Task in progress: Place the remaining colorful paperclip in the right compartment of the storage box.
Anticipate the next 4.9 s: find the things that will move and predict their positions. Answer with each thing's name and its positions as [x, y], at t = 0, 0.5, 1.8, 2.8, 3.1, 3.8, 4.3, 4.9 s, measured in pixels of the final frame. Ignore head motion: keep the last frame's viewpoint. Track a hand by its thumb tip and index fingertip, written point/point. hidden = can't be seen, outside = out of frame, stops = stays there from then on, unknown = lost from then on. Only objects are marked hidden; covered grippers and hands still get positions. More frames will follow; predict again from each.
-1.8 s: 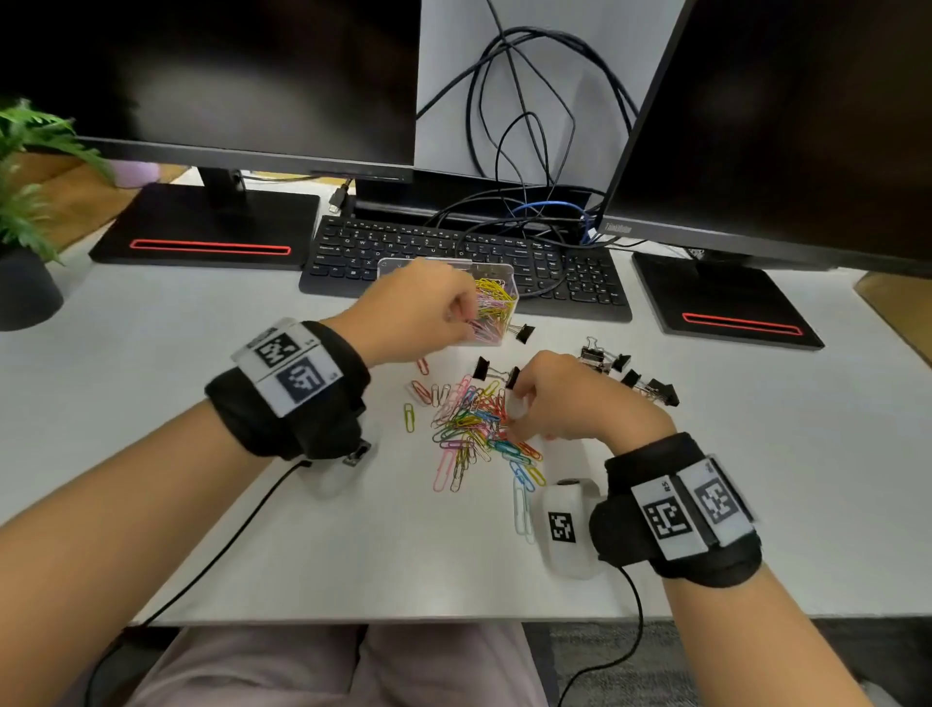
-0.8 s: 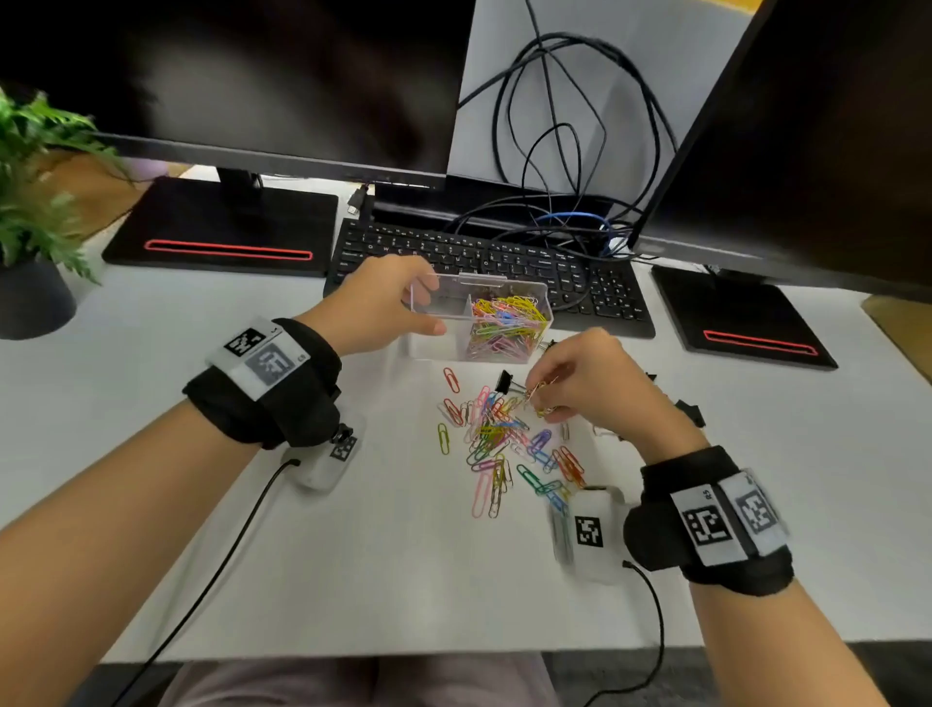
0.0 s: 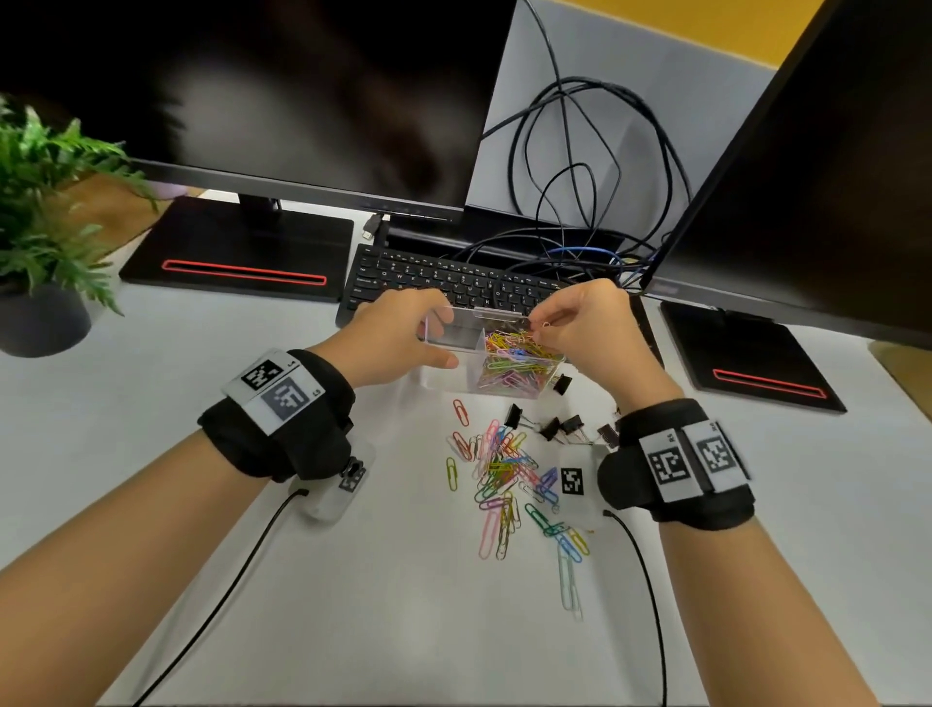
bunch of colorful paperclips: hidden hidden hidden hidden [521, 469] [513, 436] [547, 360] [536, 358]
right hand: [537, 330]/[530, 321] [546, 425]/[525, 426] [578, 584]/[603, 544] [544, 471]/[565, 473] [554, 462]/[562, 465] [530, 448]/[519, 438] [559, 360]/[557, 357] [551, 358]/[541, 356]

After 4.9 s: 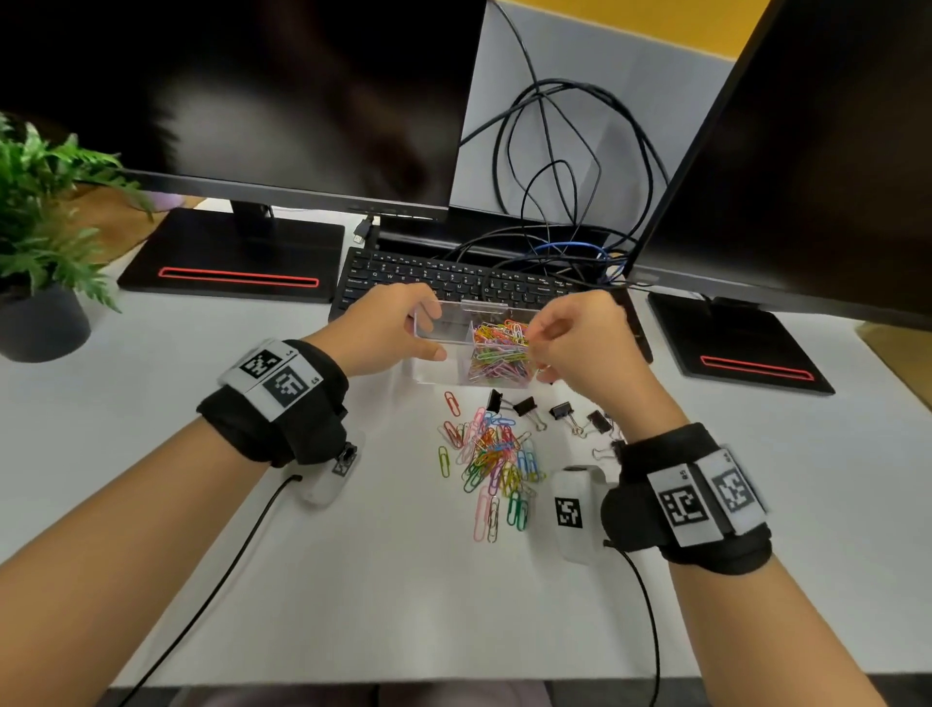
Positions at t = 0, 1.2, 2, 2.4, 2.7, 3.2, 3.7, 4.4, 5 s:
bunch of colorful paperclips: hidden [514, 417] [516, 319] [516, 332] [504, 331] [496, 334] hidden hidden hidden
right hand: [536, 345]/[526, 343] [522, 418]/[518, 416] [517, 318]/[518, 312] [524, 327]/[521, 323] [512, 318]/[507, 317] [504, 317]/[499, 313] [506, 420]/[496, 403] [490, 435]/[482, 410] [470, 462]/[476, 427]

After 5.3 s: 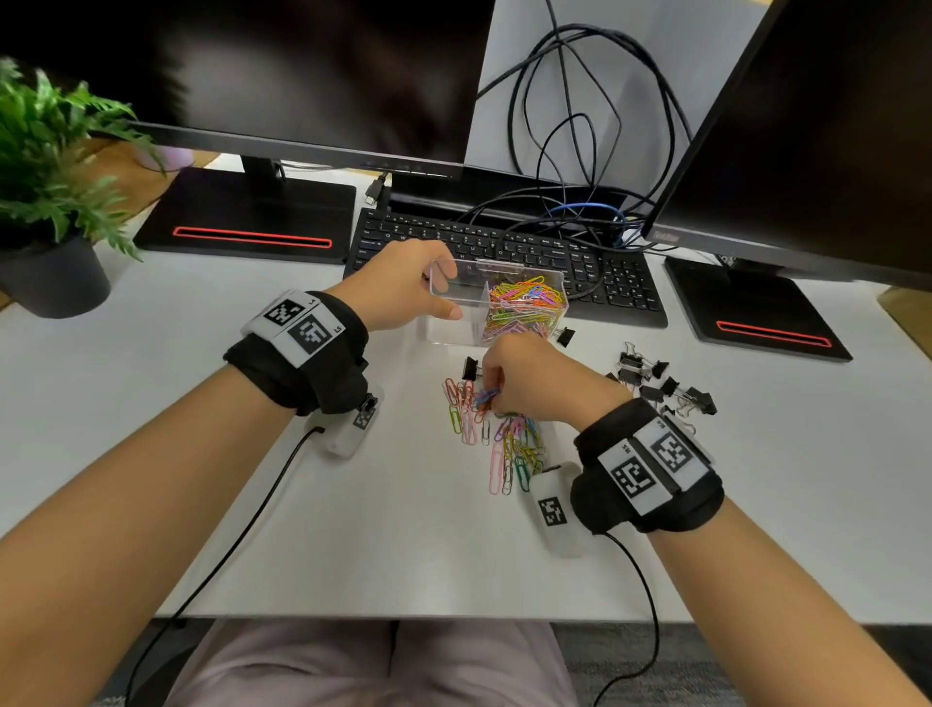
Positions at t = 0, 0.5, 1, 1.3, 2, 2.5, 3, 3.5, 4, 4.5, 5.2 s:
bunch of colorful paperclips: [486, 396] [526, 346] [539, 285] [530, 291] hidden hidden hidden hidden hidden hidden hidden
bunch of colorful paperclips: hidden hidden hidden hidden [495, 410] [485, 400] [508, 392] [550, 287] [529, 256] [524, 287] [525, 289]
right hand: [494, 400]/[487, 394] [531, 349]/[530, 351] [544, 281]/[537, 282] [560, 283]/[557, 270] [522, 439]/[520, 413] [477, 425]/[497, 393] [515, 405]/[508, 395] [555, 302]/[555, 287] [536, 268]/[535, 256] [534, 284]/[524, 274] [556, 289]/[546, 285]

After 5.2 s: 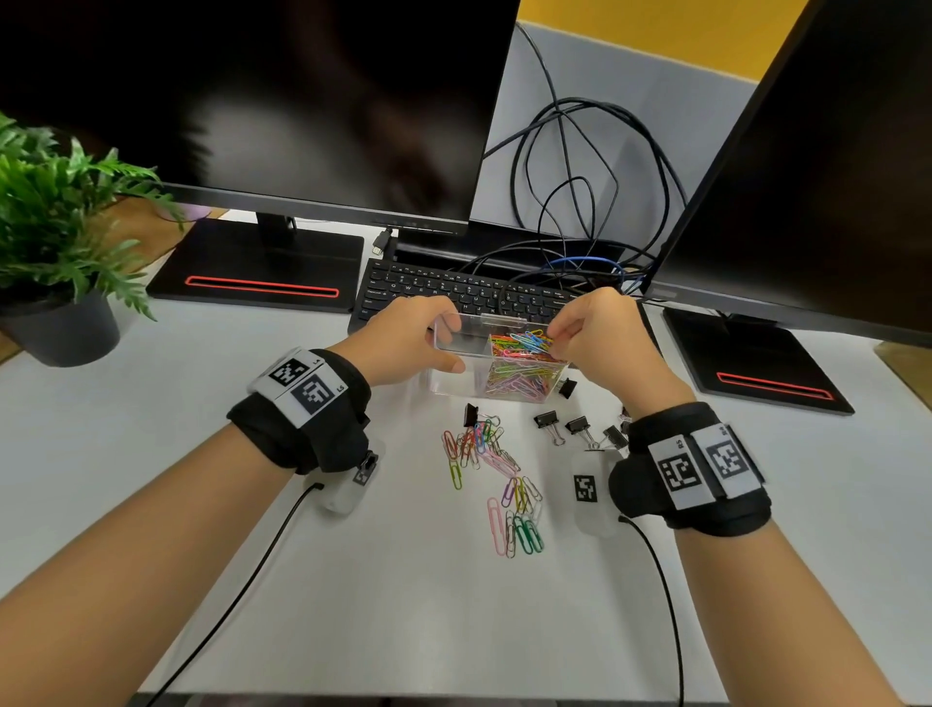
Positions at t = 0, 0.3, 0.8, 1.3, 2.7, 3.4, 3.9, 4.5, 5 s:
bunch of colorful paperclips: hidden hidden hidden hidden [488, 447] [489, 441] [467, 438] [527, 374] [543, 334]
right hand: [558, 343]/[548, 338] [538, 333]/[526, 333] [498, 342]/[488, 350] [536, 340]/[528, 350] [502, 466]/[504, 431] [488, 457]/[508, 430] [477, 435]/[481, 430] [534, 384]/[528, 381] [542, 334]/[544, 330]

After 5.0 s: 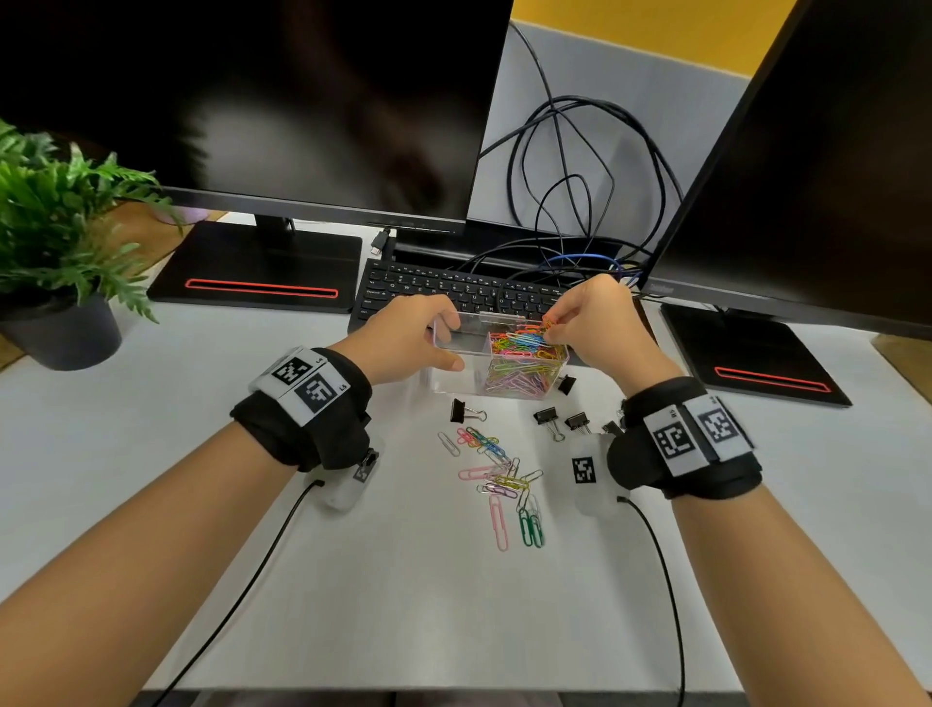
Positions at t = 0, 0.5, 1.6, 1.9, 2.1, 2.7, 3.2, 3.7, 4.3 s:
right hand: [541, 331]/[543, 327] [550, 327]/[550, 315] [547, 421]/[513, 401] [525, 468]/[522, 455] [545, 549]/[572, 511] [482, 484]/[512, 434] [504, 443]/[493, 444] [484, 461]/[484, 440] [497, 450]/[485, 441]

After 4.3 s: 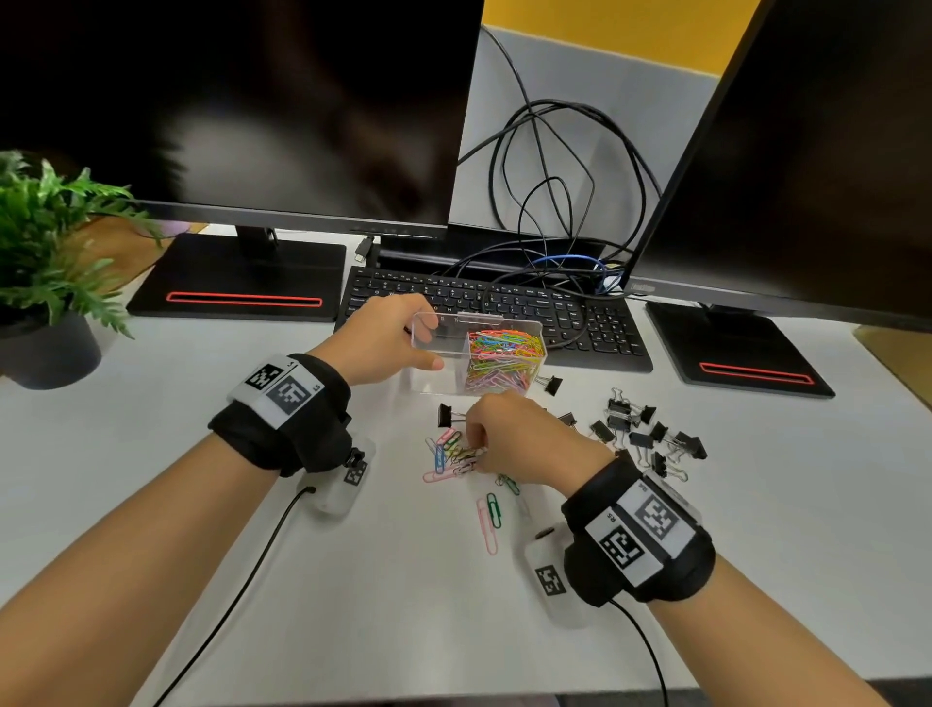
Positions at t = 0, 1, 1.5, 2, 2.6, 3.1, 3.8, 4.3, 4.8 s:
bunch of colorful paperclips: hidden hidden hidden [486, 466] [481, 461] [472, 448] [522, 412] [515, 330] [507, 340]
left hand: [446, 364]/[438, 328] [440, 377]/[420, 300] [431, 475]/[441, 441] [476, 443]/[472, 417] [444, 366]/[424, 297] [439, 355]/[431, 308] stops
right hand: [485, 453]/[472, 445] [522, 321]/[520, 321] [556, 360]/[552, 362] [533, 455]/[528, 435] [471, 492]/[485, 429] [487, 449]/[468, 447] [527, 410]/[523, 408] [514, 319]/[517, 320] [531, 313]/[525, 312]

